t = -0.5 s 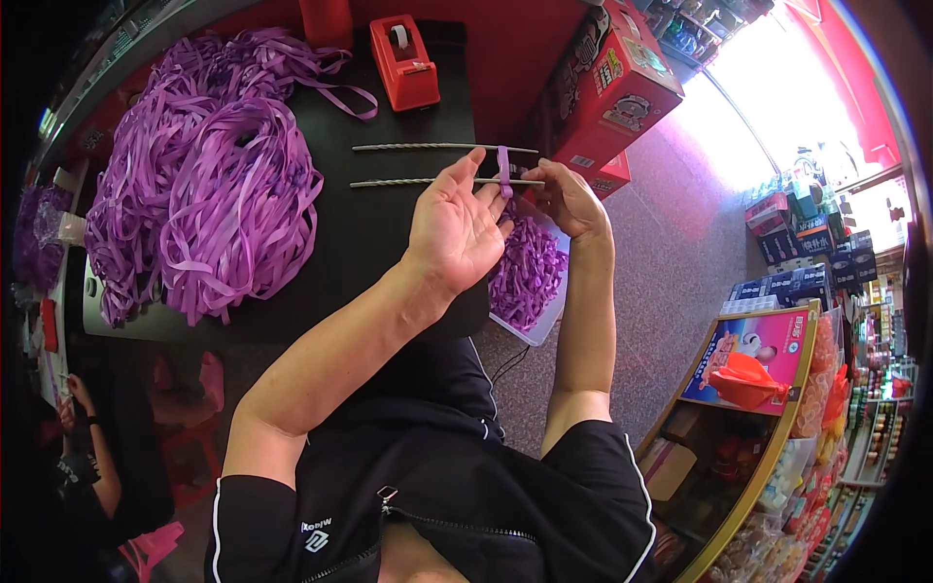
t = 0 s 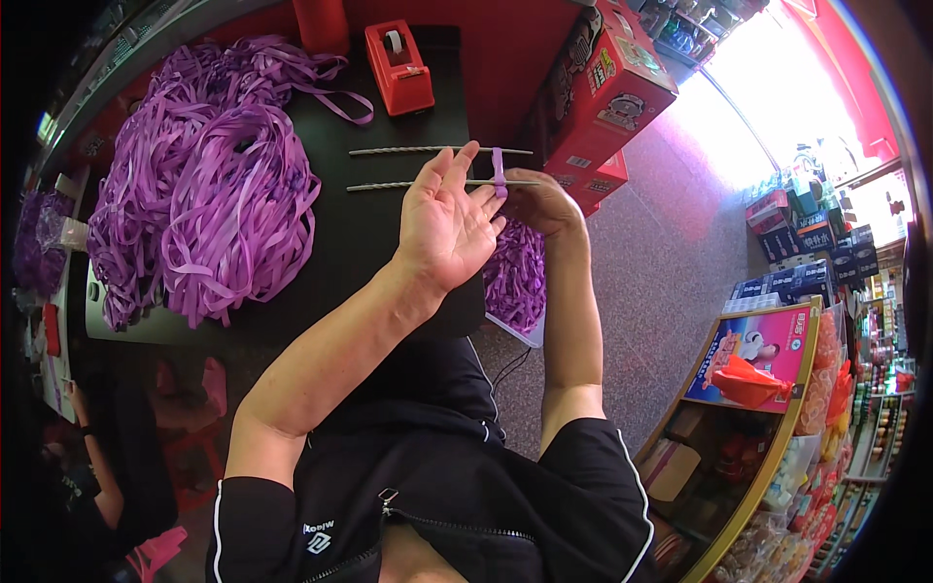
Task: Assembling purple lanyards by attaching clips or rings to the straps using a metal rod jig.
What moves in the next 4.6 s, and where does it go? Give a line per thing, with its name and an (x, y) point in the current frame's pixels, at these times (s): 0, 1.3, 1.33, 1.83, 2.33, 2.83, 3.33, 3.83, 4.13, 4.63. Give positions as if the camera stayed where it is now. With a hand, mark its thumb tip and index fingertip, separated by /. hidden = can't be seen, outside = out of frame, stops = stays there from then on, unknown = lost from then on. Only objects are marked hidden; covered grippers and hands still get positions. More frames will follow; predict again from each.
left hand: (445, 150)/(486, 145) (445, 147)/(481, 150) (446, 147)/(481, 150) (445, 147)/(481, 150) (444, 145)/(482, 146) (448, 144)/(480, 146) (477, 231)/(481, 169) unknown
right hand: (510, 175)/(500, 176) (508, 162)/(524, 166) (511, 160)/(524, 164) (497, 159)/(524, 167) (520, 167)/(522, 169) (522, 165)/(524, 173) (533, 138)/(537, 145) (498, 151)/(493, 151) (517, 173)/(511, 186) (514, 193)/(511, 201)

